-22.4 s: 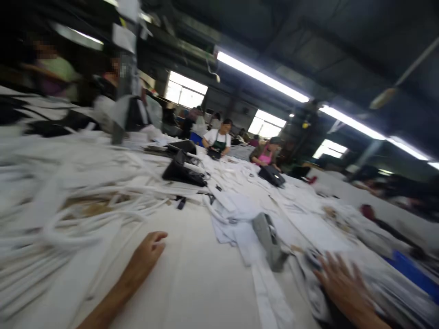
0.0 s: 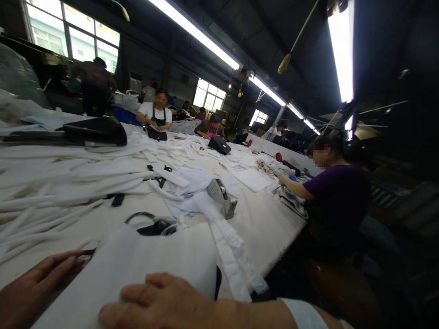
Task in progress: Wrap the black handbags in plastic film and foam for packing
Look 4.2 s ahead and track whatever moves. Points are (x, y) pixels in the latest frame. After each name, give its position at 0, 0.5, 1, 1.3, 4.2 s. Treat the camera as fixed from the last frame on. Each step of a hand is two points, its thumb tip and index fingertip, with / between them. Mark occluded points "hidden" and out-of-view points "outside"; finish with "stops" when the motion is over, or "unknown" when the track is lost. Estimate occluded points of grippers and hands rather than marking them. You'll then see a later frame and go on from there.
white foam sheet: hidden (131, 260) (135, 234) (150, 224) (152, 256)

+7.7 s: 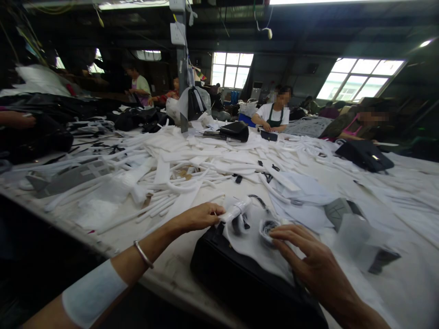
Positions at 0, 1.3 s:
white foam sheet: (254, 238) (247, 247)
black handbag with wrapped handles: (254, 274) (252, 283)
left hand: (222, 223)/(226, 227) (219, 220)/(215, 214)
right hand: (273, 243)/(266, 237) (287, 241)/(285, 242)

